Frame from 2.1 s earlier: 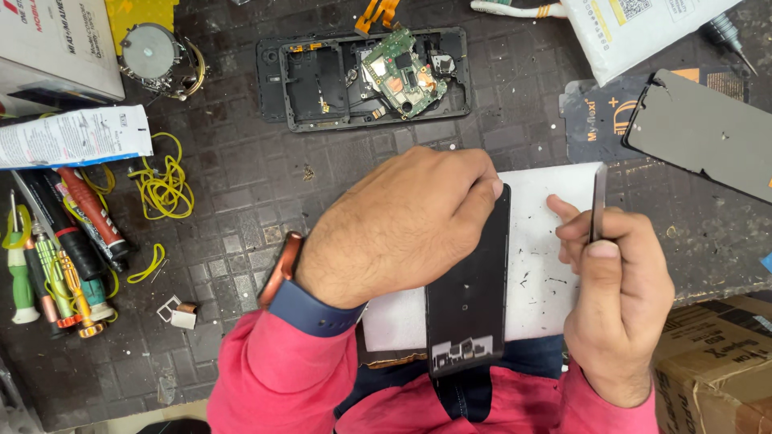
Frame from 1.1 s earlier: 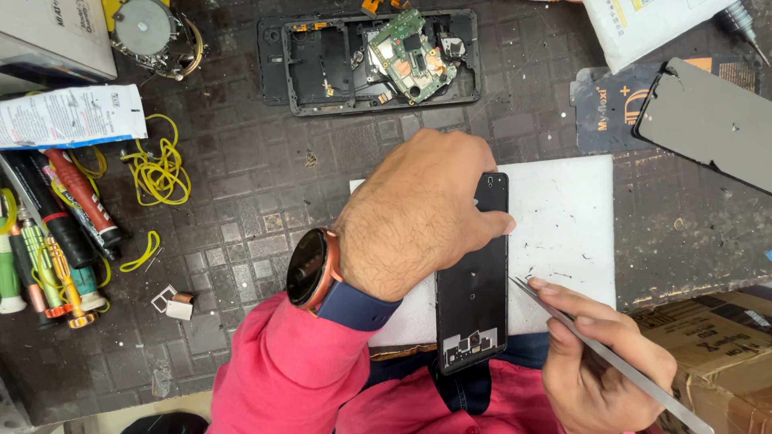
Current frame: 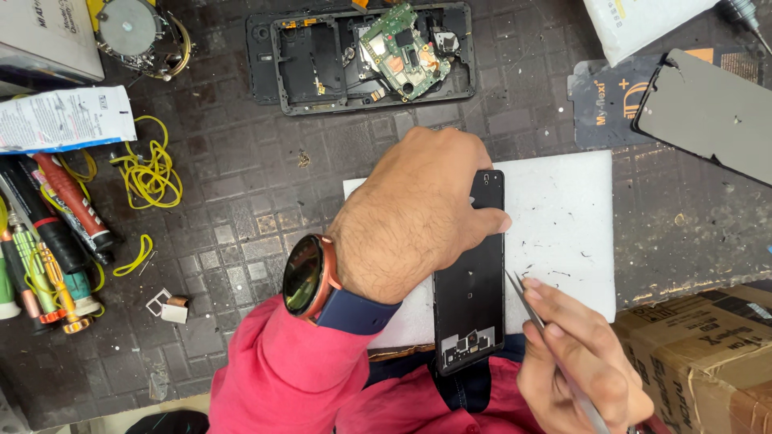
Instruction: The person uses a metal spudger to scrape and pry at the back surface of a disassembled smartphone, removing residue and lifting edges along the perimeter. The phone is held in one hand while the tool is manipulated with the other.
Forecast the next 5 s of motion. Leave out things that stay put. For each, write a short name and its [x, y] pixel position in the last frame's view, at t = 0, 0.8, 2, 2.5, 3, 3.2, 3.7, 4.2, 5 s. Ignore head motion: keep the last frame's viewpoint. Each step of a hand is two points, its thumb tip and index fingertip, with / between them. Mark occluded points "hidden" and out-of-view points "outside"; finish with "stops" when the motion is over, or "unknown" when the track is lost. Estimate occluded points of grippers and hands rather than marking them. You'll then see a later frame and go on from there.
metal tweezers: [557, 358] [551, 351] [548, 272] [539, 270] [556, 313] [579, 321] [657, 296] [678, 364] [621, 369]
left hand: [502, 226]/[475, 180] [506, 224]/[477, 180] [507, 230]/[475, 182] [504, 226]/[469, 189] [506, 227]/[466, 189] [506, 227]/[471, 187] [506, 230]/[470, 194] [505, 230]/[469, 194] [502, 226]/[466, 189]
right hand: [528, 314]/[560, 327] [520, 306]/[548, 322] [510, 268]/[528, 268] [512, 269]/[535, 272] [530, 309]/[542, 309] [551, 293]/[552, 293] [639, 302]/[603, 301] [612, 327]/[626, 322] [565, 341]/[598, 333]

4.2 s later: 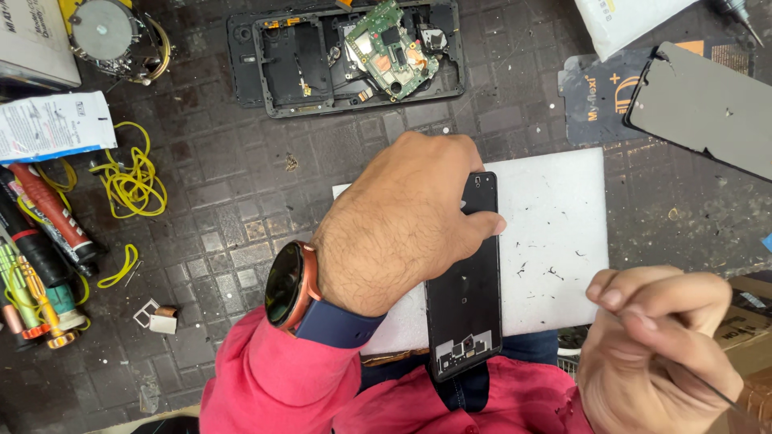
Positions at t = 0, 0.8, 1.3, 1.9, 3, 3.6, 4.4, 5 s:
metal tweezers: [675, 362] [618, 365] [595, 376] [561, 359] [577, 349] [561, 382] [585, 382] [546, 313]
right hand: [609, 325]/[622, 319] [561, 338]/[595, 329] [557, 344]/[576, 348] [541, 337]/[566, 343] [540, 297]/[564, 307] [547, 361]/[562, 365] [541, 351]/[559, 362] [514, 307]/[524, 290]

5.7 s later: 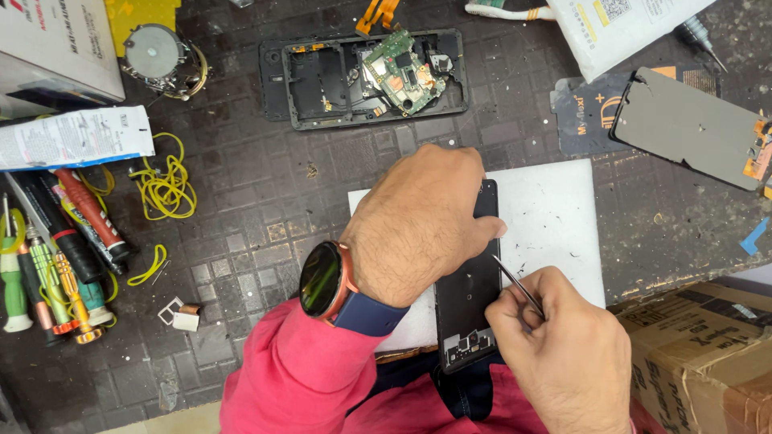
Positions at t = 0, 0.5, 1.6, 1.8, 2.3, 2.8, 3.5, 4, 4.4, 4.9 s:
black smartphone frame: [467, 276] [467, 276] [466, 275] [466, 273] [466, 272] [468, 279] [478, 259] [461, 253] [476, 254] [484, 254]
metal tweezers: [527, 295] [535, 304] [539, 306] [534, 307] [547, 355] [589, 339] [583, 299] [640, 312] [683, 267] [688, 271]
left hand: [496, 230]/[459, 197] [497, 230]/[459, 197] [495, 229]/[458, 197] [496, 229]/[458, 196] [496, 229]/[455, 200] [506, 233]/[476, 187] [432, 244]/[413, 226] [431, 262]/[406, 240] [448, 272]/[417, 253] [454, 273]/[426, 252]
right hand: [495, 296]/[521, 302] [503, 311]/[526, 312] [504, 306]/[521, 298] [503, 307]/[520, 300] [523, 347]/[527, 340] [562, 318]/[560, 313] [562, 298]/[552, 313] [614, 312]/[598, 309] [656, 280]/[656, 278] [635, 261]/[668, 258]

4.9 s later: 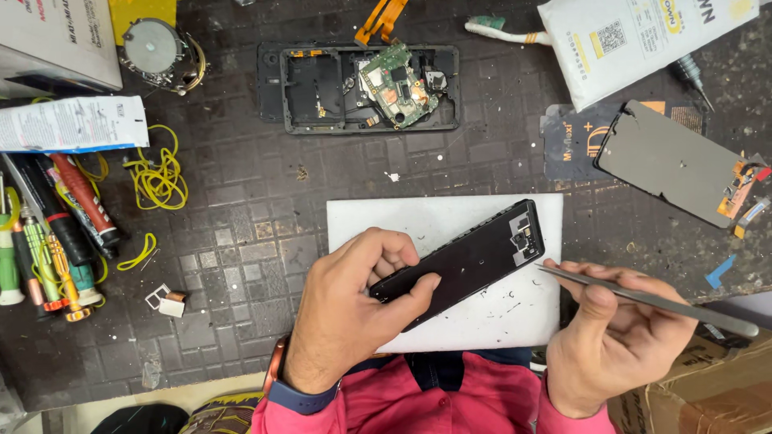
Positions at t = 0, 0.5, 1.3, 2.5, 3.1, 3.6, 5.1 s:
black smartphone frame: [460, 265] [461, 266] [450, 245] stops
metal tweezers: [645, 298] [659, 287] [634, 297] [581, 289] [582, 286] [578, 287] [569, 296]
left hand: [431, 280]/[405, 259] [430, 282]/[405, 263] [420, 257]/[401, 216] stops
right hand: [599, 284]/[630, 283] [610, 269]/[634, 277] [583, 275]/[621, 284] [546, 276]/[563, 273] [545, 274]/[555, 274] [541, 275]/[548, 275] [522, 282]/[523, 280]

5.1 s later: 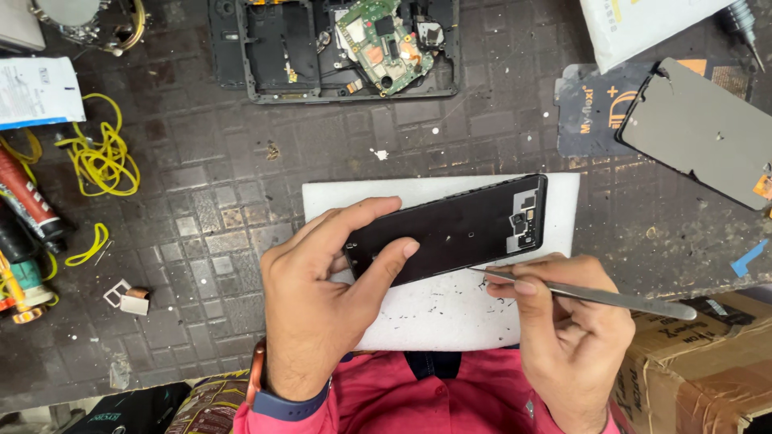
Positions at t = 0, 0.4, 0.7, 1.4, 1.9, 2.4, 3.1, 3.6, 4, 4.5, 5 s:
metal tweezers: [583, 293] [588, 296] [579, 306] [584, 295] [583, 293] [585, 291] [570, 289] [583, 302] [582, 328] [569, 340] [551, 337]
left hand: [410, 243]/[389, 200] [420, 255]/[392, 223] [420, 259]/[393, 224] [419, 260]/[393, 225] [420, 259]/[393, 224] [418, 259]/[392, 226] [419, 257]/[393, 222] stops
right hand: [528, 274]/[529, 272] [541, 282]/[527, 268] [549, 293]/[562, 286] [549, 282]/[565, 281] [544, 280]/[562, 281] [552, 278]/[562, 278] [534, 271]/[546, 271] [529, 283]/[541, 284] [535, 300]/[557, 292] [526, 313]/[549, 300] [500, 312]/[520, 297]

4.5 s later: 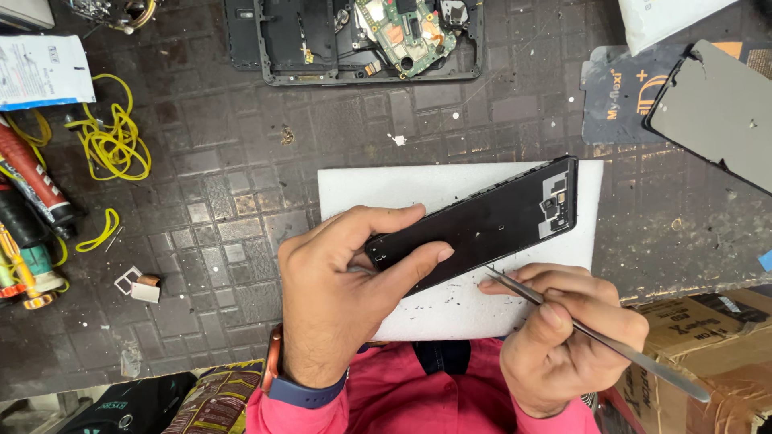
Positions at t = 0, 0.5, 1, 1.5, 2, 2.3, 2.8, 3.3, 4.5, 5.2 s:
black smartphone frame: [475, 228] [479, 228] [474, 235] [471, 228] [473, 225] [481, 227] [481, 225] [476, 226] [383, 228] [361, 220]
metal tweezers: [596, 335] [576, 331] [529, 326] [534, 327] [528, 331] [517, 334] [509, 331] [504, 334] [631, 301] [604, 261]
left hand: [442, 246]/[413, 210] [443, 246]/[414, 209] [442, 247]/[412, 212] [438, 246]/[411, 210] [440, 240]/[413, 206] [443, 244]/[413, 212] [445, 241]/[416, 208] [440, 240]/[414, 207] [413, 270]/[402, 224] [415, 262]/[407, 235]
right hand: [552, 306]/[574, 293] [523, 305]/[543, 289] [479, 300]/[490, 297] [482, 298]/[499, 295] [475, 303]/[489, 296] [466, 301]/[481, 302] [456, 303]/[470, 301] [443, 307]/[460, 298] [603, 300]/[582, 273] [547, 257]/[567, 242]

